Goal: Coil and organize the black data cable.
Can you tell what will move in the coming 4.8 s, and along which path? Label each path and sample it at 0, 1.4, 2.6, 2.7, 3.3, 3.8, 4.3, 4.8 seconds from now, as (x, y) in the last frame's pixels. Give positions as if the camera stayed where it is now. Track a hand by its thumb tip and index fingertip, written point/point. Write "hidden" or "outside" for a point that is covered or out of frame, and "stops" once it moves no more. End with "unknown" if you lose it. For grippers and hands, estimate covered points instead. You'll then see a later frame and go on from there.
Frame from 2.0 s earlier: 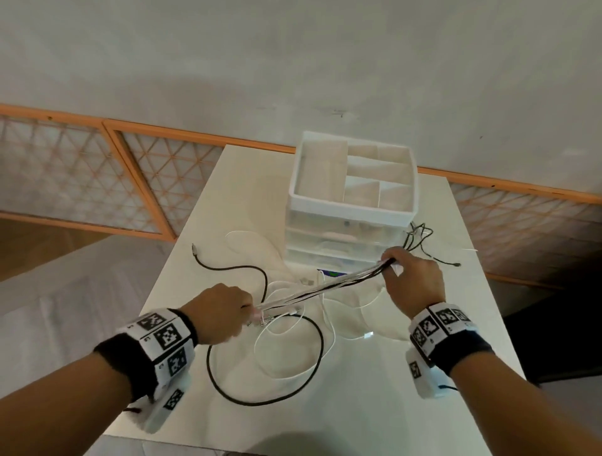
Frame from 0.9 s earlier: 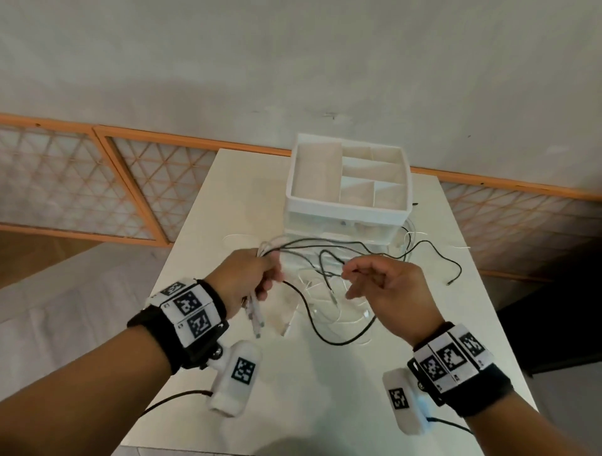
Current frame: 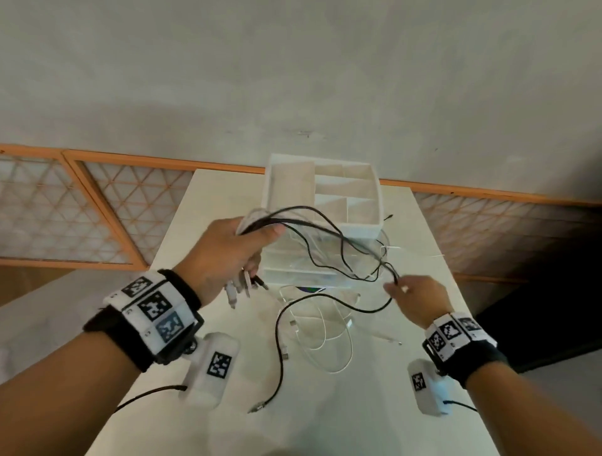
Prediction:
bundle of black and white cables: (320, 240) (310, 300) (322, 278) (321, 277) (301, 284) (319, 277) (322, 270) (320, 292)
left hand: (282, 230)/(274, 243) (318, 272)/(305, 311) (270, 274)/(261, 287) (269, 275)/(268, 288) (291, 275)/(287, 294) (280, 255)/(258, 274) (279, 248)/(259, 268) (266, 278)/(241, 295)
right hand: (386, 283)/(392, 297) (288, 313)/(281, 284) (358, 389)/(356, 384) (350, 366)/(348, 369) (297, 301)/(308, 284) (378, 240)/(377, 229) (410, 254)/(407, 267) (400, 291)/(395, 255)

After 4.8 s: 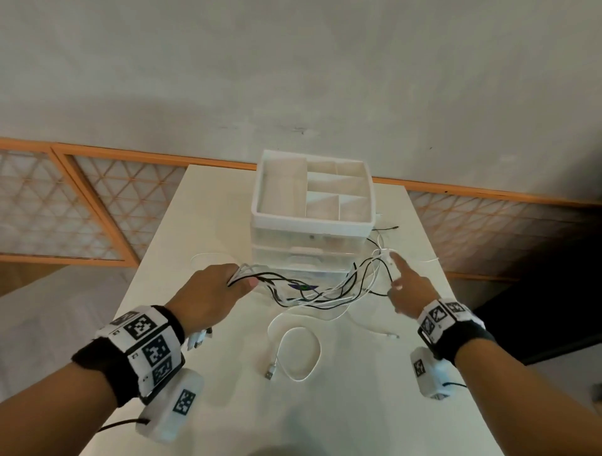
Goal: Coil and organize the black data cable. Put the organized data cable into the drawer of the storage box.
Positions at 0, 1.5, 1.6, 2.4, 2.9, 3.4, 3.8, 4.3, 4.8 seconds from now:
bundle of black and white cables: (310, 290) (282, 279) (291, 282) (307, 285) (296, 281) (291, 299) (299, 284) (291, 279) (294, 285)
left hand: (255, 276)/(230, 293) (275, 272)/(276, 294) (279, 274)/(276, 295) (260, 287)/(243, 300) (265, 273)/(257, 293) (234, 318)/(217, 335) (241, 289)/(238, 308) (244, 283)/(227, 293) (234, 289)/(226, 300)
right hand: (391, 289)/(387, 254) (299, 288)/(294, 273) (314, 273)/(309, 259) (411, 188)/(410, 188) (318, 298)/(317, 248) (331, 291)/(328, 272) (249, 327)/(241, 309) (253, 327)/(250, 306) (265, 346)/(265, 331)

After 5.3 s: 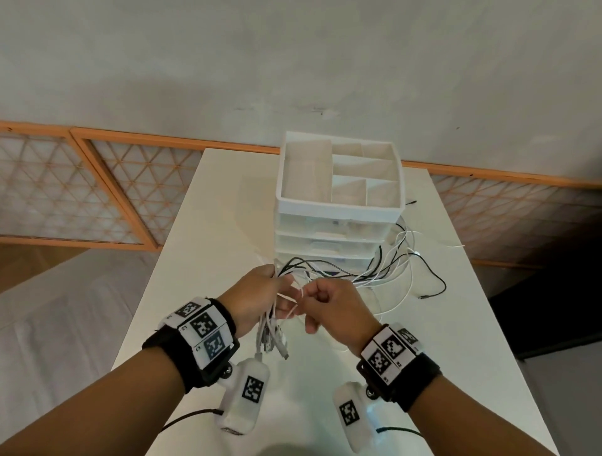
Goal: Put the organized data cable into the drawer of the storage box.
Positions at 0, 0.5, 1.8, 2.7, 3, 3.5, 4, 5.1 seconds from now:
bundle of black and white cables: (325, 271) (338, 268) (335, 258) (341, 263) (330, 272) (330, 264) (338, 265) (321, 263)
left hand: (291, 276)/(293, 283) (300, 263)/(291, 273) (325, 254)/(318, 260) (316, 263)/(303, 284) (337, 280)/(332, 283) (315, 277)/(320, 254) (326, 215)/(337, 251) (314, 233)/(320, 255)
right hand: (299, 299)/(301, 306) (305, 305)/(311, 310) (355, 265)/(349, 213) (363, 266)/(358, 259) (315, 284)/(307, 250) (319, 287)/(317, 245) (325, 282)/(344, 265) (330, 260)/(329, 255)

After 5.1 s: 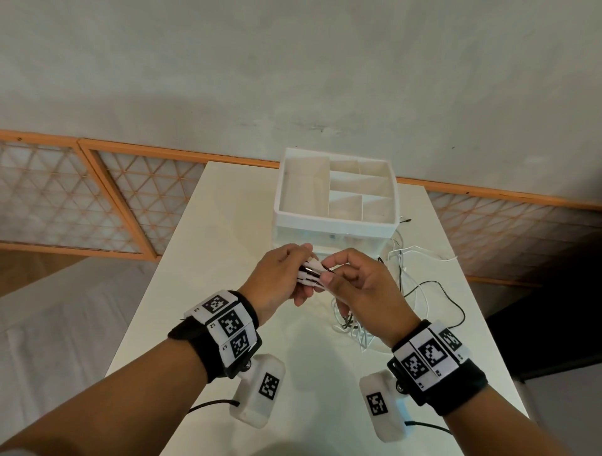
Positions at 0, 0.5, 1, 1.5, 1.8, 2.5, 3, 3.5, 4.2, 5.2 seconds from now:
bundle of black and white cables: (315, 275) (308, 274) (316, 275) (316, 277) (320, 281) (317, 284) (336, 276) (340, 250) (335, 256) (348, 269)
left hand: (309, 246)/(315, 268) (295, 248)/(312, 263) (305, 234)/(318, 277) (314, 242)/(317, 274) (321, 251)/(323, 276) (302, 255)/(304, 269) (345, 236)/(332, 270) (317, 217)/(303, 247) (297, 176)/(286, 207) (342, 219)/(318, 245)
right hand: (325, 273)/(323, 268) (319, 270)/(320, 269) (322, 263)/(324, 263) (314, 281)/(319, 262) (311, 278)/(317, 269) (304, 307)/(317, 288) (312, 276)/(314, 263) (361, 262)/(375, 255) (375, 331)/(384, 336) (343, 246)/(342, 220)

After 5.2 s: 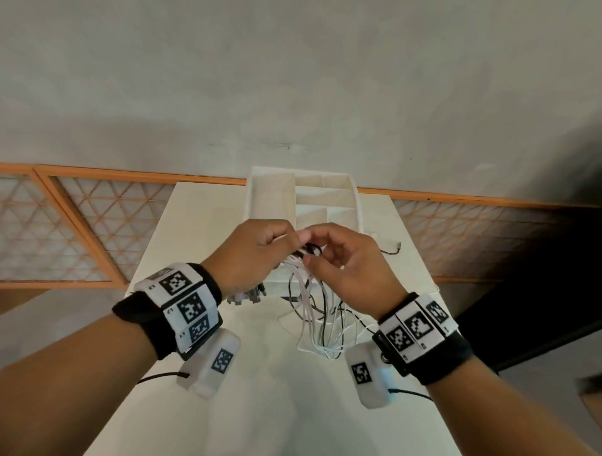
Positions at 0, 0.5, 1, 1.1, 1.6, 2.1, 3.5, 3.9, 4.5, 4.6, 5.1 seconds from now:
bundle of black and white cables: (312, 277) (310, 262) (325, 241) (335, 253) (311, 250) (298, 264) (309, 248) (318, 239) (302, 236) (304, 234) (327, 222)
left hand: (304, 231)/(282, 257) (302, 260)/(279, 268) (273, 226)/(254, 254) (273, 243)/(240, 268) (293, 213)/(269, 252) (303, 239)/(273, 262) (258, 225)/(255, 259) (251, 252)/(260, 283) (298, 180)/(331, 241) (308, 173)/(329, 238) (330, 190)/(324, 244)
right hand: (307, 256)/(304, 231) (325, 274)/(335, 279) (400, 279)/(393, 280) (432, 251)/(426, 241) (321, 265)/(321, 235) (301, 271)/(306, 272) (353, 259)/(347, 263) (372, 215)/(367, 228) (326, 213)/(330, 233) (336, 216)/(338, 232) (347, 225)/(329, 227)

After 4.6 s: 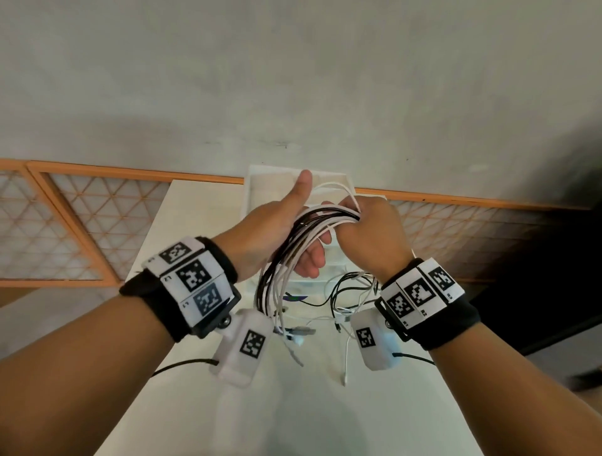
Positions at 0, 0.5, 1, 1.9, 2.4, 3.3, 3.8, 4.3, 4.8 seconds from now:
bundle of black and white cables: (303, 233) (326, 222) (325, 210) (325, 238) (330, 232) (285, 243) (290, 263) (295, 267) (285, 258)
left hand: (308, 172)/(328, 238) (330, 190)/(323, 244) (312, 172)/(296, 216) (272, 198)/(249, 238) (269, 218)/(242, 251) (266, 166)/(255, 207) (279, 179)/(261, 225) (283, 187)/(260, 230) (247, 166)/(240, 211)
right hand: (335, 216)/(336, 232) (346, 225)/(328, 227) (329, 235)/(348, 229) (371, 239)/(383, 249) (413, 186)/(405, 204) (373, 302)/(362, 259) (303, 281)/(309, 268) (331, 267)/(338, 295) (387, 284)/(378, 291)

